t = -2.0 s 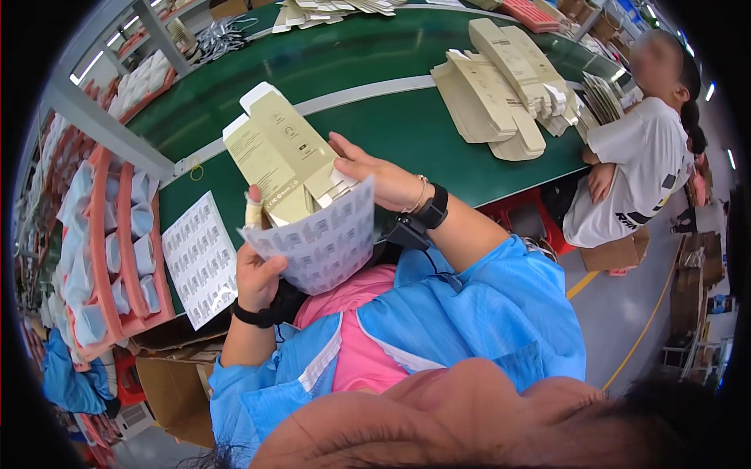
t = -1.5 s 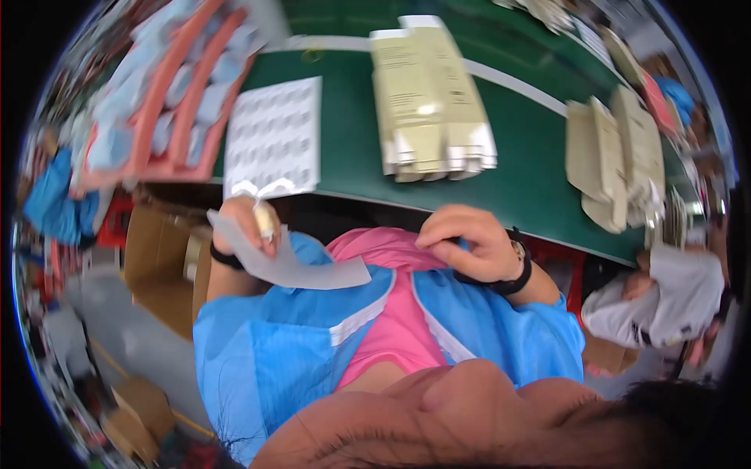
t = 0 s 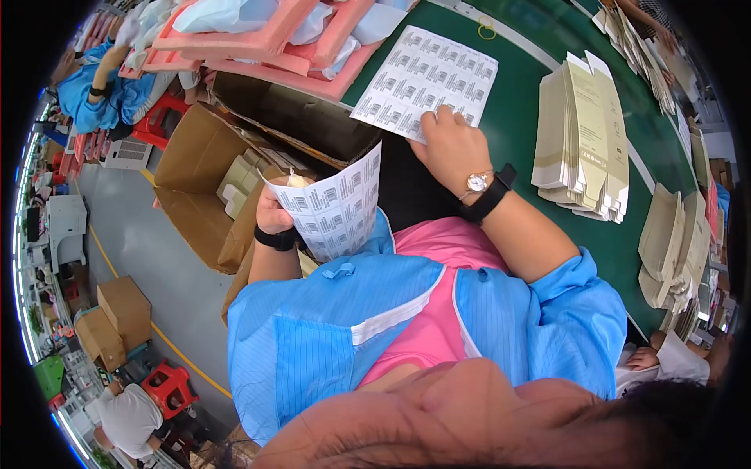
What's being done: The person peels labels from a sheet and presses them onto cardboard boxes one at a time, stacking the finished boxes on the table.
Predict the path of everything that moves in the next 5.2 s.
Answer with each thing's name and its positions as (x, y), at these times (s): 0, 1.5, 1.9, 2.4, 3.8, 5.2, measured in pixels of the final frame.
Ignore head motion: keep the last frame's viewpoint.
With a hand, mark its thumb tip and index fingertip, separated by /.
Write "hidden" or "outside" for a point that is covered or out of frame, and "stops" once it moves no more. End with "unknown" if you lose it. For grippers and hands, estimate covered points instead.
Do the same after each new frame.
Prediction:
barcode label sheet: (336, 209) (322, 165) hidden hidden hidden hidden
barcode label sheet: (427, 84) (446, 98) (463, 87) (344, 156) (348, 161) (264, 151)
barcode label sheet: hidden hidden (481, 131) (481, 131) (481, 131) (507, 104)
left hand: (284, 223)/(305, 190) (276, 158)/(292, 134) unknown
right hand: (421, 137)/(434, 127) (473, 158)/(476, 156) (502, 149)/(495, 132) (438, 222)/(407, 208) (411, 224)/(384, 214) (487, 157)/(480, 134)

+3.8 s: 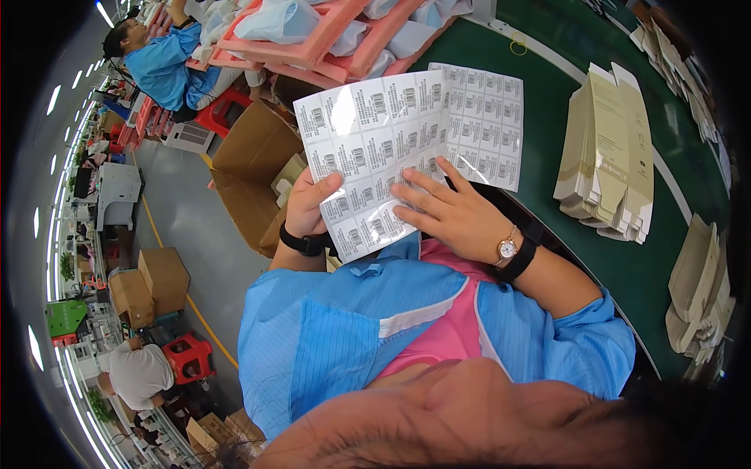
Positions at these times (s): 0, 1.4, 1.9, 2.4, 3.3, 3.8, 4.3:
barcode label sheet: (375, 159) (309, 145) (361, 132) hidden hidden hidden hidden
barcode label sheet: (476, 125) (502, 104) (703, 230) (532, 149) (490, 135) (493, 136) (512, 141)
left hand: (332, 178)/(349, 151) (276, 157)/(315, 127) (329, 141)/(376, 113) (428, 130)/(464, 108) (424, 93)/(443, 84) (444, 98)/(450, 87) unknown
right hand: (428, 223)/(403, 210) (505, 166)/(496, 142) (594, 242)/(617, 230) (503, 238)/(494, 220) (473, 207)/(463, 189) (472, 212)/(469, 185) (476, 213)/(473, 190)

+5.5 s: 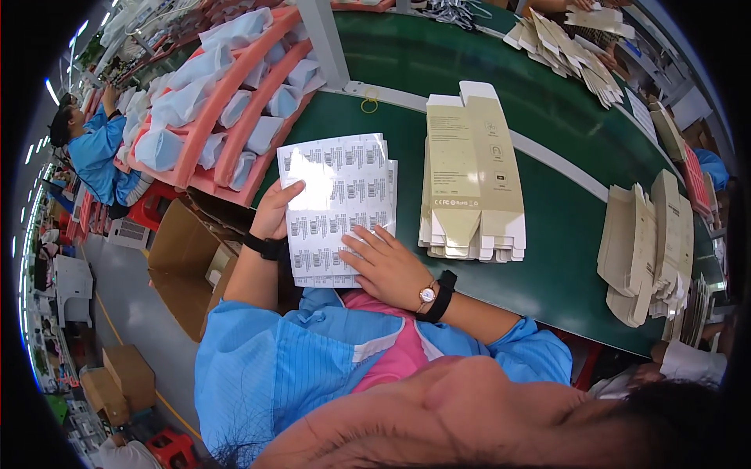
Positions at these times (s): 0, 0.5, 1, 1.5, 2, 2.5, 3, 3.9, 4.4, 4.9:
barcode label sheet: (391, 205) (390, 199) hidden hidden hidden hidden hidden (343, 150) hidden hidden
barcode label sheet: hidden hidden hidden hidden hidden hidden hidden (377, 189) (322, 143) (351, 182)
barcode label sheet: (336, 209) (334, 209) (328, 204) (333, 201) (331, 202) (333, 199) (329, 205) (316, 247) (352, 243) (361, 307)
right hand: (364, 278)/(346, 252) (363, 279)/(345, 253) (360, 277)/(345, 252) (357, 276)/(347, 254) (355, 277)/(344, 255) (359, 274)/(346, 251) (355, 279)/(341, 258) (391, 264)/(364, 262) (412, 302)/(397, 302) (394, 325)/(385, 326)

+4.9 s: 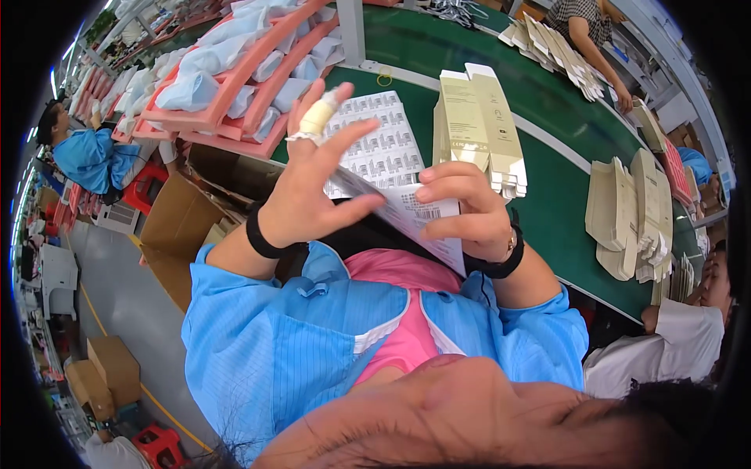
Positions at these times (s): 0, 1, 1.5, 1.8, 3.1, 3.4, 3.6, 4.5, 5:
barcode label sheet: (405, 213) (461, 224) (437, 227) (423, 233) (420, 232) (421, 232) (421, 233) (447, 248) (448, 247)
flat beige cardboard box: (482, 125) (482, 125) (482, 125) (482, 125) (482, 125) (482, 125) (485, 122) (546, 197) (547, 197)
small white barcode label: hidden hidden hidden hidden (473, 125) (466, 130) (480, 119) (539, 199) (536, 199)
left hand: (371, 171)/(376, 120) (429, 229)/(432, 216) (438, 239)/(443, 235) (424, 235)/(426, 235) (402, 231)/(403, 231) (404, 229)/(406, 230) (403, 231)/(404, 232) (423, 245)/(423, 244) (423, 243)/(425, 241)
right hand: (434, 231)/(428, 229) (492, 210)/(484, 195) (460, 253)/(452, 240) (446, 250)/(436, 236) (481, 119)/(484, 119) (473, 124)/(477, 122) (487, 113)/(492, 112) (538, 204)/(548, 184) (530, 232)/(541, 201)

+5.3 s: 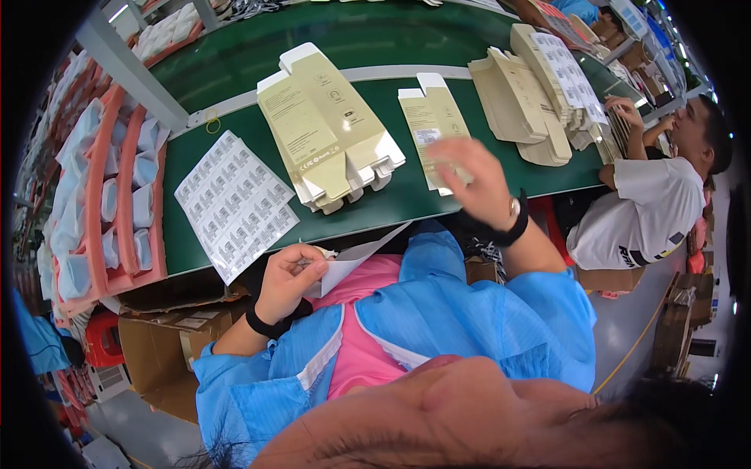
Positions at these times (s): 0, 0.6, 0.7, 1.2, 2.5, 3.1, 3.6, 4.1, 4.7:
barcode label sheet: (356, 257) (348, 250) (347, 252) (337, 257) (332, 268) (342, 263) (329, 254) (317, 252) hidden
flat beige cardboard box: (323, 121) (323, 121) (323, 121) (323, 121) (340, 89) (441, 136) (419, 141) stops
small white barcode label: hidden hidden hidden (366, 232) (334, 84) (433, 145) (420, 151) stops
small white barcode label: hidden hidden hidden hidden hidden hidden hidden (326, 267) (295, 123)
left hand: (324, 265)/(324, 263) (325, 248)/(328, 243) (326, 248)/(329, 244) (305, 254)/(308, 251) (315, 268)/(318, 267) (321, 263)/(324, 262) (306, 248)/(311, 245) (286, 245)/(288, 244) unknown
right hand: (436, 177)/(431, 147) (375, 245)/(361, 237) (376, 242)/(362, 234) (395, 216)/(388, 208) (344, 79)/(346, 74) (440, 150)/(437, 134) (399, 246)/(376, 240) (381, 261)/(361, 258) (321, 102)/(322, 100)

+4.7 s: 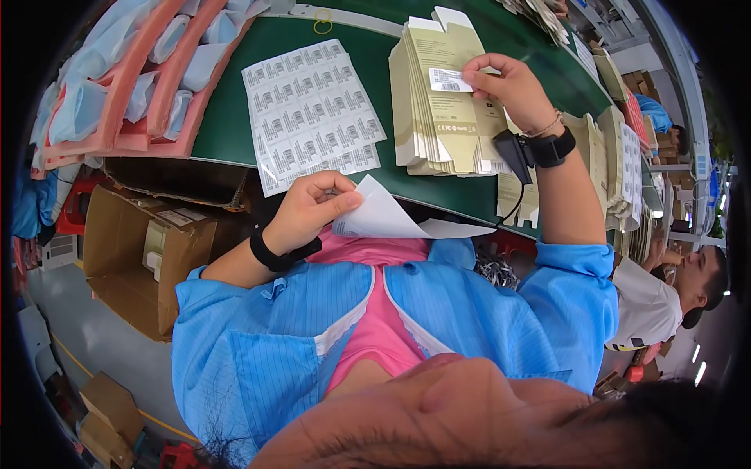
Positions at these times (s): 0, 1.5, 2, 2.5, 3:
barcode label sheet: hidden (400, 220) (411, 225) (422, 229) (428, 230)
flat beige cardboard box: (456, 89) (576, 115) (521, 164) (527, 164) (527, 164)
small white barcode label: (449, 80) (580, 110) (518, 160) stops
barcode label sheet: (631, 170) (631, 170) (631, 170) (620, 168) (676, 184)
right hand: (468, 76)/(465, 73) (573, 110)/(576, 106) (527, 163)/(530, 151) (621, 207)/(626, 189) (673, 226)/(678, 221)

